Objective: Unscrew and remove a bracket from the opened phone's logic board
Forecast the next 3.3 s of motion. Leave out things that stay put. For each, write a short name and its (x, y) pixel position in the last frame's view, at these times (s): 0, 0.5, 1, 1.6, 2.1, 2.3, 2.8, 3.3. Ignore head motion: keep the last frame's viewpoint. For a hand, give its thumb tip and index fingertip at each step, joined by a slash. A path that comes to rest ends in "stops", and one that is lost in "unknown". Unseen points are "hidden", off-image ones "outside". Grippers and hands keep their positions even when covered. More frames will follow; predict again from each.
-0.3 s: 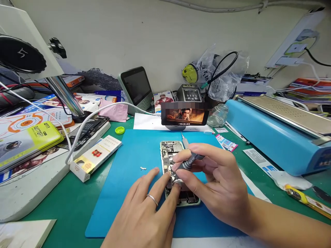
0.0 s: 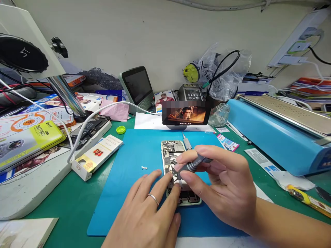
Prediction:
small metal bracket: hidden (169, 182) (154, 178) (135, 174) (135, 170) (135, 171) (137, 173) (138, 174)
left hand: (170, 207)/(179, 184) (168, 205)/(177, 184) (168, 204)/(173, 182) (138, 199)/(140, 177) (137, 194)/(141, 174) (136, 195)/(141, 174) (151, 196)/(150, 168) (139, 199)/(147, 177)
right hand: (184, 172)/(195, 149) (182, 176)/(188, 156) (181, 176)/(187, 154) (180, 171)/(177, 159) (183, 172)/(186, 152) (182, 173)/(186, 151) (180, 170)/(177, 161) (179, 169)/(175, 160)

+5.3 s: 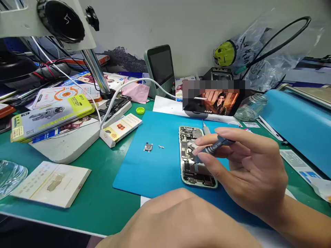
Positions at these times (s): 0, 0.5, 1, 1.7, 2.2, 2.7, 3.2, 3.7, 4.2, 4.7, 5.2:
grey precision screwdriver: (210, 149) (211, 149) (240, 136) (223, 144) (218, 144) (227, 141) (239, 137) (236, 137) (238, 156) (256, 161) (249, 161)
right hand: (201, 155)/(217, 130) (199, 155)/(214, 130) (223, 143)/(225, 122) (227, 140)/(215, 144) (221, 149)/(208, 140) (219, 150)/(207, 144) (262, 122)/(242, 127) (226, 141)/(225, 116) (225, 160)/(255, 134) (230, 167)/(275, 133) (230, 168)/(260, 141)

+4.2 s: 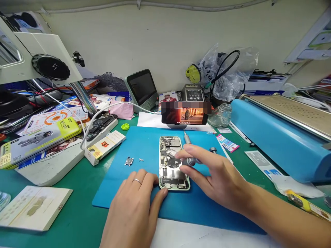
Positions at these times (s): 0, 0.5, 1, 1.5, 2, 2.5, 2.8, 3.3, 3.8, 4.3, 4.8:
grey precision screwdriver: (185, 161) (194, 164) (191, 164) (192, 160) (191, 158) (190, 159) (188, 164) (181, 161) (244, 141) hidden hidden
precision screwdriver with black cap: (214, 152) (214, 152) (214, 152) (214, 152) (214, 152) (214, 152) (214, 152) (214, 152) (214, 152) (217, 154) (207, 151)
left hand: (159, 185)/(157, 190) (159, 185)/(159, 190) (158, 185)/(158, 194) (160, 190)/(163, 194) (158, 190)/(163, 197) (166, 198)/(176, 193) (161, 201)/(177, 184) (162, 198)/(177, 183) (166, 198)/(178, 183) (167, 194)/(179, 184) (167, 193)/(179, 184)
right hand: (184, 165)/(184, 143) (186, 171)/(191, 142) (187, 172)/(186, 148) (189, 170)/(189, 141) (189, 165)/(186, 144) (187, 166)/(188, 144) (185, 172)/(188, 151) (180, 170)/(175, 153) (232, 148)/(226, 137) (224, 156)/(217, 153) (216, 144)/(206, 150)

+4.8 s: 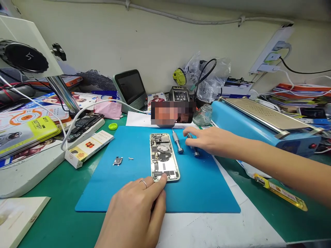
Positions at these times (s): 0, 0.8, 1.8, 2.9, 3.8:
grey precision screwdriver: hidden (184, 148) (191, 144) (202, 138) (190, 145)
precision screwdriver with black cap: (193, 146) (179, 137) stops
right hand: (201, 139)/(192, 146) (180, 150)/(178, 150) (182, 148)/(179, 142) (194, 140)/(189, 128) (188, 145)/(193, 110)

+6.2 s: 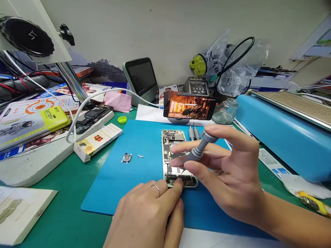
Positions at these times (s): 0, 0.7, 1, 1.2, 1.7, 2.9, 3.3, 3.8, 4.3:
grey precision screwdriver: (194, 154) (186, 157) (186, 157) (187, 156) (186, 158) (189, 160) (187, 161) (187, 163) (187, 157)
left hand: (172, 196)/(186, 184) (171, 196)/(185, 183) (170, 194)/(185, 183) (170, 195)/(185, 184) (170, 195)/(185, 183) (170, 195)/(181, 198) (170, 195)/(178, 205) (170, 195)/(180, 202) (170, 195)/(185, 184)
right hand: (187, 163)/(209, 132) (179, 167)/(189, 146) (181, 166)/(190, 144) (181, 166)/(191, 143) (182, 168)/(189, 145) (183, 166)/(188, 150) (184, 166)/(189, 150) (183, 170)/(189, 155) (184, 163)/(188, 146)

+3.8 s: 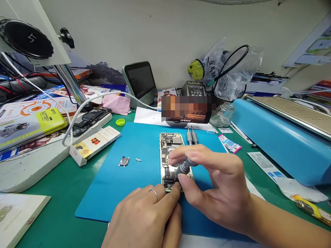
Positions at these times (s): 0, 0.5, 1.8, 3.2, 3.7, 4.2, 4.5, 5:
grey precision screwdriver: (184, 167) (183, 162) (182, 160) (184, 159) (185, 160) (199, 157) (198, 159) (198, 160)
left hand: (167, 200)/(176, 207) (166, 200)/(182, 188) stops
right hand: (180, 174)/(185, 160) (181, 167)/(184, 150) (182, 166)/(185, 145) (179, 166)/(186, 141) (180, 167)/(187, 141) (193, 162)/(205, 137) (192, 166)/(204, 140) (190, 168)/(201, 142)

